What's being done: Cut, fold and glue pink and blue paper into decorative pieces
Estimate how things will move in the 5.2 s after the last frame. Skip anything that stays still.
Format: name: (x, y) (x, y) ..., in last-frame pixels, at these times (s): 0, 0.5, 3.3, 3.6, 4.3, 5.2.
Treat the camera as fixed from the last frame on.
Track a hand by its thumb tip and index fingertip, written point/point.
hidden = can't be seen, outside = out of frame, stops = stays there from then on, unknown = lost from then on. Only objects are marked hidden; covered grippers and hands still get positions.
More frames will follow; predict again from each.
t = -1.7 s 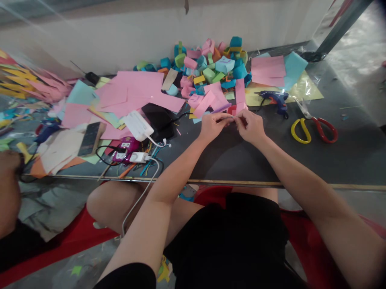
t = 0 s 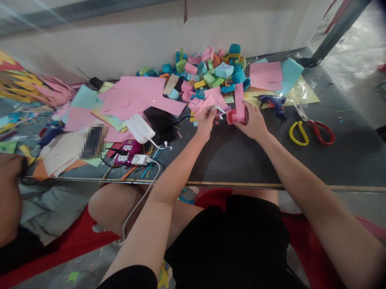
small light blue paper strip: (220, 110) (227, 115) (209, 110) (206, 109) (217, 114) (220, 114)
folded pink paper box: (237, 116) (243, 111) (229, 120) stops
dark blue hot glue gun: (275, 103) (275, 103) (286, 79) (284, 79) (280, 78) (269, 90)
left hand: (216, 104)/(217, 106) (226, 110)/(226, 111) (215, 104)/(212, 107) (211, 103)/(211, 105) (214, 107)/(214, 106) (218, 109)/(214, 107)
right hand: (231, 122)/(238, 101) (246, 107)/(242, 100) (282, 96)/(286, 90) unknown

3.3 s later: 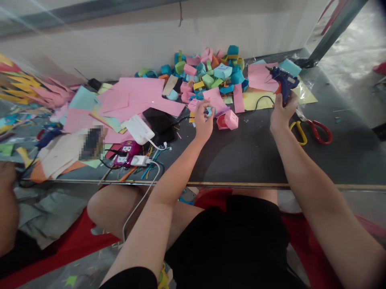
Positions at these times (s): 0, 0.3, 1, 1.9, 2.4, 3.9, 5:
small light blue paper strip: (208, 111) (205, 109) (216, 114) (220, 115) (224, 113) (229, 123) (230, 117)
dark blue hot glue gun: (284, 80) (283, 80) (279, 79) (268, 90) (267, 103) (270, 105) (270, 105)
left hand: (214, 105)/(212, 107) (211, 104)/(211, 106) (214, 108)/(213, 107) (217, 110)/(213, 108) (220, 112)/(219, 114) (227, 118)/(227, 119) (236, 125)/(229, 113)

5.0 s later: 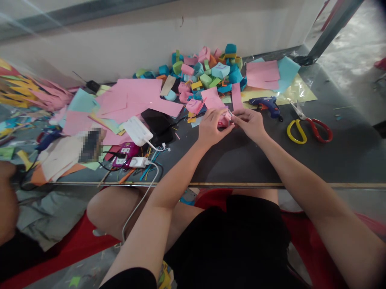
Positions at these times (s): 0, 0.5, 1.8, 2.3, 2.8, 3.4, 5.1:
small light blue paper strip: (229, 116) (228, 118) (223, 112) (223, 113) (225, 114) (226, 116) (201, 107)
dark blue hot glue gun: (268, 104) (268, 104) (266, 103) (254, 97) (253, 98) (255, 97) (271, 102)
left hand: (234, 125)/(227, 113) (227, 121)/(225, 111) (221, 115)/(218, 114) (222, 114)/(218, 112) (222, 114)/(218, 114) (223, 116)/(218, 118) (203, 105)/(199, 109)
right hand: (229, 117)/(231, 116) (227, 121)/(229, 119) (261, 110)/(273, 105) (247, 107)/(251, 102) stops

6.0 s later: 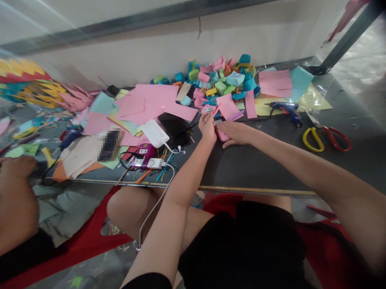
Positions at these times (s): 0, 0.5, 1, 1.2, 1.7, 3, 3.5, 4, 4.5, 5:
small light blue paper strip: (209, 111) (228, 112) (243, 124) (244, 124) (241, 123) stops
folded pink paper box: (223, 134) (252, 118) (253, 118) (253, 119) (249, 121) stops
left hand: (209, 108)/(209, 114) (231, 113)/(225, 116) (243, 128)/(240, 127) (242, 128)/(241, 128) (240, 129)/(241, 128) (241, 123)/(237, 121) stops
right hand: (220, 146)/(213, 129) (255, 111)/(245, 111) unknown

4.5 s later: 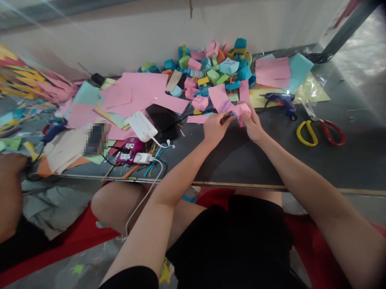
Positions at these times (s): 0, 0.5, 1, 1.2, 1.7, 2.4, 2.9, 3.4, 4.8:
folded pink paper box: (242, 113) (243, 113) (242, 113) (242, 113) (242, 113) (246, 111) (240, 115) (238, 114) (234, 110)
left hand: (235, 116)/(230, 116) (235, 114)/(230, 116) (235, 116)/(230, 117) (236, 116)/(230, 118) (235, 117)/(230, 118) (240, 120)/(231, 109) (232, 115)/(230, 111) (233, 115)/(231, 111) (234, 113)/(230, 102)
right hand: (244, 112)/(234, 100) (244, 112)/(233, 104) (244, 114)/(233, 100) (244, 114)/(234, 99) (245, 114)/(234, 99) (254, 97)/(233, 104) (248, 98)/(231, 114) (245, 100)/(233, 108) (243, 105)/(234, 103)

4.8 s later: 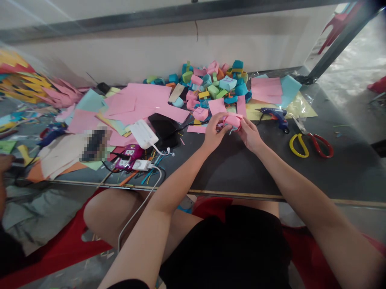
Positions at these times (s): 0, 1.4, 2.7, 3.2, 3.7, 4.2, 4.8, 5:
left hand: (232, 125)/(228, 114) (231, 125)/(224, 115) (230, 125)/(228, 113) (232, 125)/(230, 117) (226, 120)/(225, 116) (229, 123)/(228, 114) (230, 131)/(229, 123) (226, 129)/(229, 123)
right hand: (240, 118)/(232, 116) (236, 123)/(236, 117) (235, 125)/(230, 123) (235, 124)/(233, 121) (232, 127)/(231, 116) (233, 126)/(233, 117) (234, 131)/(231, 123) (236, 130)/(231, 124)

